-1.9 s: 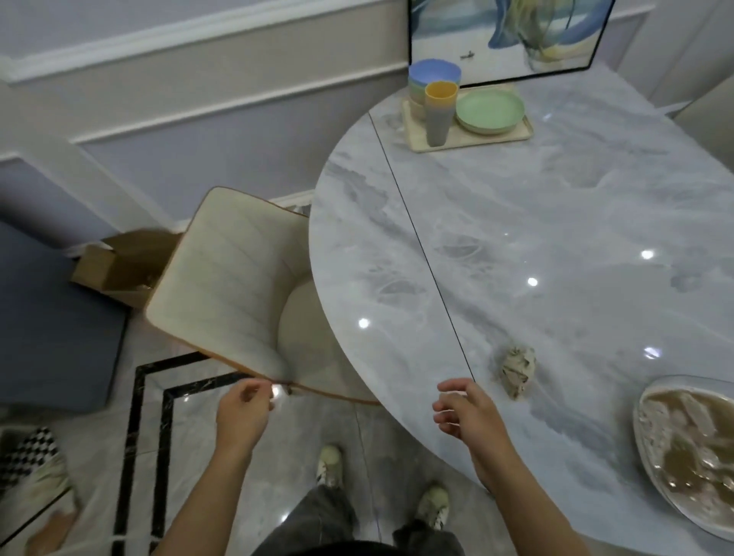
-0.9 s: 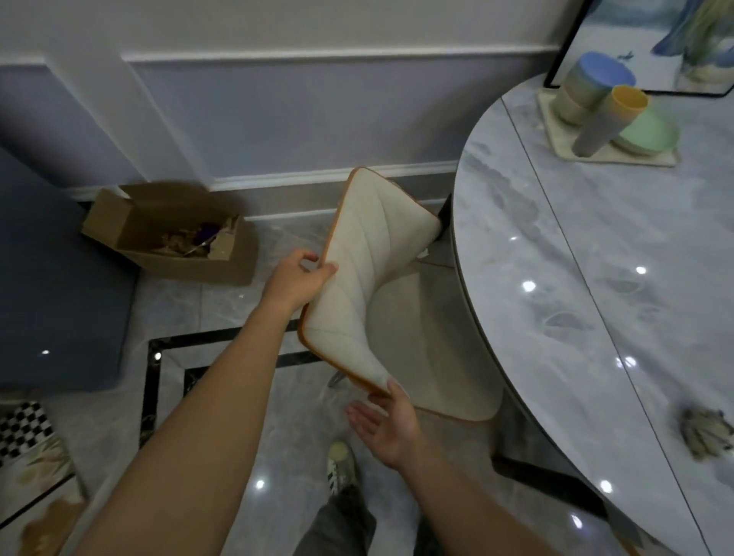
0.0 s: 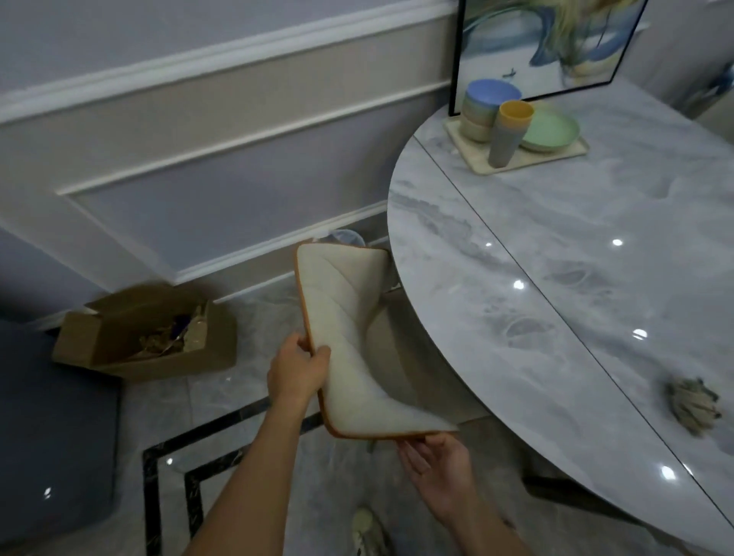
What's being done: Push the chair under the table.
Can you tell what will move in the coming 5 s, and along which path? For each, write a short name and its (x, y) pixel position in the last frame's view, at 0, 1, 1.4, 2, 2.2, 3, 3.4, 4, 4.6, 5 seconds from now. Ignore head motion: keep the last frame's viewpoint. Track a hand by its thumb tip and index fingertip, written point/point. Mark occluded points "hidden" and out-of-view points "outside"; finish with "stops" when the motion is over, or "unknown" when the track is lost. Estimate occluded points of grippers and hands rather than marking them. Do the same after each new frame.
cream chair with orange back: (358, 344) (360, 323) stops
left hand: (325, 347)/(314, 351) (427, 466)/(419, 460) (491, 551)/(494, 535) outside outside outside outside outside outside outside
right hand: (420, 444)/(412, 434) (592, 452)/(564, 440) (719, 515)/(664, 489) outside outside outside outside outside outside outside

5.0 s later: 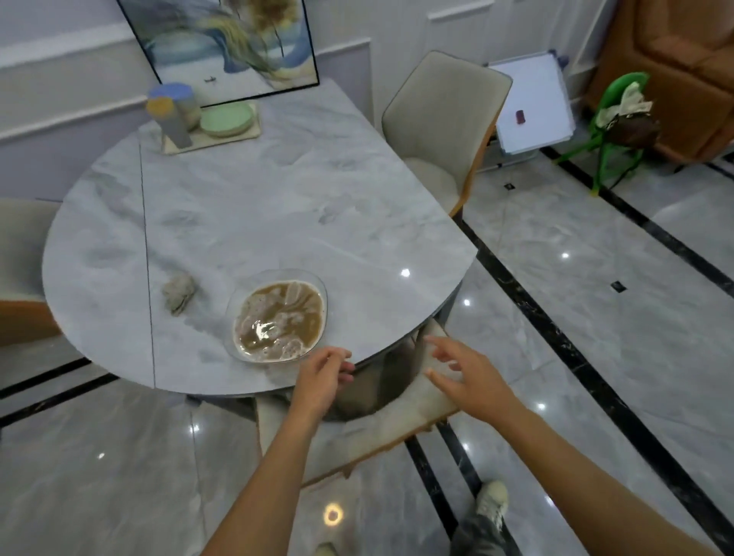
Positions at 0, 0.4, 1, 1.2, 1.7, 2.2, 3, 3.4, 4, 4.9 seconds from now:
cream chair with orange back: (442, 138) (442, 138) (442, 138) (442, 138) (442, 138) (442, 138) (450, 119) (440, 118) (431, 117) (468, 84)
left hand: (340, 356)/(351, 362) (468, 297)/(475, 304) (498, 211)/(502, 214) (495, 173)/(501, 176) (488, 144)/(493, 152) (490, 126)/(497, 135) (480, 130)/(485, 134) (454, 145)/(457, 149) (435, 156)/(441, 168) (467, 149)/(462, 149)
right hand: (425, 373)/(423, 341) (562, 303)/(553, 293) (581, 207)/(575, 207) (580, 161)/(573, 163) (551, 92)/(546, 96) (504, 62)/(498, 69) (486, 80)/(484, 81) (469, 97)/(468, 97) (454, 106)/(450, 107) (470, 92)/(466, 96)

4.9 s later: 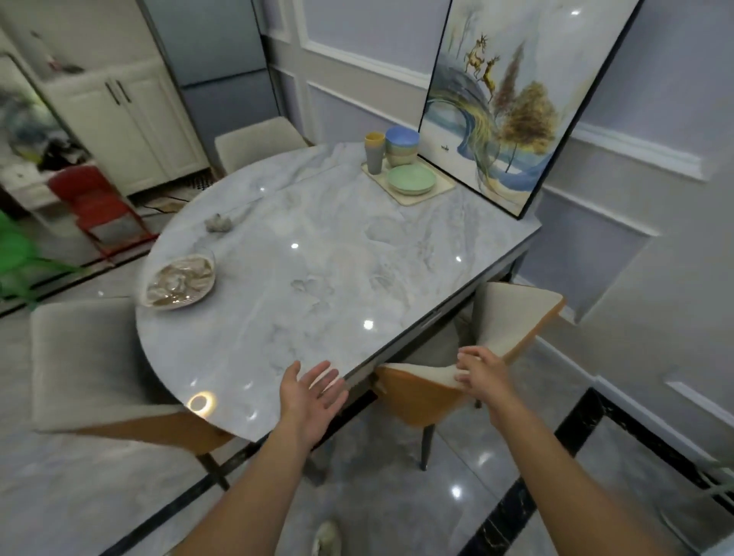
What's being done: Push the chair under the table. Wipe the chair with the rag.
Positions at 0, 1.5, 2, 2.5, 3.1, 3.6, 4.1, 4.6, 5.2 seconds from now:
crumpled beige rag: (218, 224) (218, 224) (218, 224) (215, 226) (90, 272) (120, 300) (76, 333) (102, 339) (111, 346)
left hand: (305, 362)/(335, 366) (14, 303)/(38, 298) (89, 271)/(99, 268) (91, 272)/(98, 266) (8, 301)/(10, 296) (24, 317)/(24, 306) (26, 317)/(24, 307) (29, 318)/(32, 309) (28, 320)/(34, 311)
right hand: (460, 355)/(455, 354) (182, 269)/(186, 275) (209, 230)/(218, 217) (213, 227)/(214, 221) (73, 270)/(73, 265) (105, 302)/(114, 294) (65, 339)/(54, 325) (86, 339)/(90, 330) (101, 340)/(105, 334)

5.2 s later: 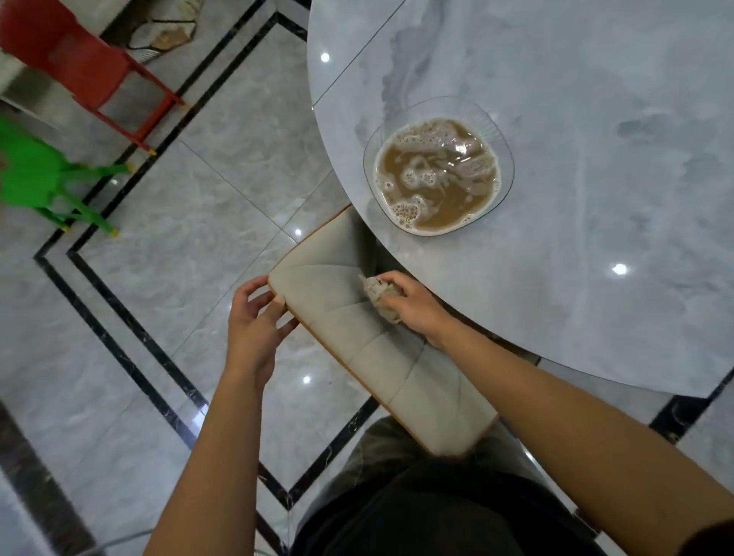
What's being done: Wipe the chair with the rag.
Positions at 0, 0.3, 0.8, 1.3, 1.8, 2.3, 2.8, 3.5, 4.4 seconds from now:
cream chair with orange back: (378, 344) (378, 344) (378, 344) (378, 344) (378, 344) (378, 344) (378, 344) (402, 341) (402, 332)
crumpled beige rag: (382, 296) (349, 322) (354, 301) (362, 299) (339, 324) (343, 382) (512, 391) (539, 443) (468, 456)
left hand: (279, 296)/(271, 279) (281, 295)/(271, 280) (280, 296)/(270, 280) (279, 296)/(269, 280) (281, 296)/(271, 281) (258, 303)/(272, 296) (318, 345)/(321, 343) (380, 398)/(381, 369) (372, 411)/(376, 373)
right hand: (381, 295)/(373, 283) (347, 322)/(333, 313) (350, 297)/(354, 287) (357, 298)/(361, 291) (338, 334)/(326, 304) (354, 392)/(326, 374) (508, 408)/(495, 375) (525, 446)/(544, 432) (461, 449)/(482, 442)

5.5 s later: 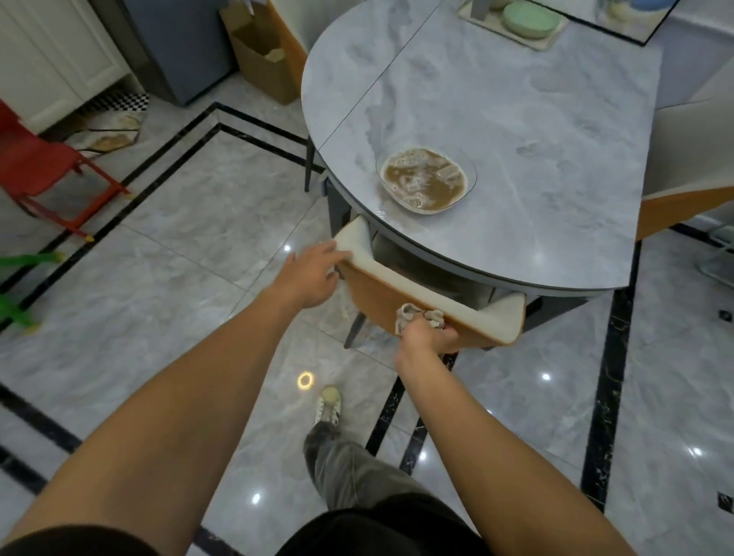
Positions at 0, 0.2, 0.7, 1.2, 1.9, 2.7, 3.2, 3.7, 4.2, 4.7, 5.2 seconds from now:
cream chair with orange back: (424, 298) (428, 303) (428, 303) (428, 303) (428, 303) (428, 303) (413, 300) (385, 305) stops
crumpled beige rag: (417, 318) (377, 299) (296, 243) (328, 279) (326, 227) (321, 233) (476, 314) (582, 337) outside outside outside
left hand: (335, 273)/(347, 253) (281, 283)/(284, 263) (253, 321)/(260, 314) (267, 303)/(275, 299) (300, 268)/(311, 277) (317, 220)/(324, 218) (400, 294)/(403, 277) (492, 273)/(490, 267) (683, 243)/(682, 257) (719, 222)/(718, 229) (701, 191)/(711, 203)
right hand: (414, 311)/(441, 318) (377, 294)/(396, 301) (295, 240)/(299, 238) (329, 278)/(325, 272) (328, 223)/(325, 224) (322, 239)/(319, 231) (477, 329)/(479, 310) (585, 348)/(591, 336) outside outside outside

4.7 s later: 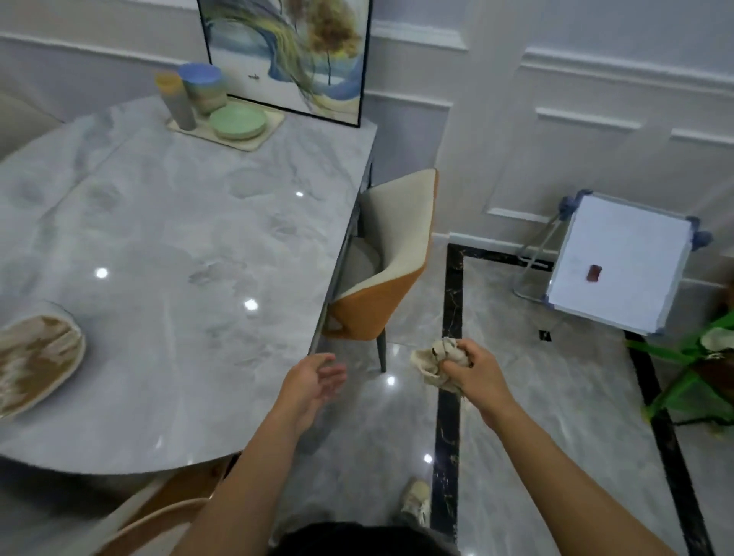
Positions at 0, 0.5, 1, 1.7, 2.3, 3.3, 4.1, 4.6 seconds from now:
crumpled beige rag: (440, 362) (380, 262) (346, 266) (398, 267) (420, 210) (418, 166) (394, 179) (439, 175)
left hand: (326, 359)/(337, 361) (340, 307)/(363, 311) (332, 299)/(358, 292) (350, 282)/(353, 296) (404, 251)/(404, 251) (424, 193)/(420, 191) (442, 161)/(426, 155) (421, 171)/(417, 168)
right hand: (441, 363)/(440, 350) (386, 265)/(375, 248) (355, 260)/(337, 262) (409, 267)/(394, 272) (431, 213)/(415, 211) (424, 169)/(413, 169) (397, 182)/(389, 177) (438, 182)/(434, 171)

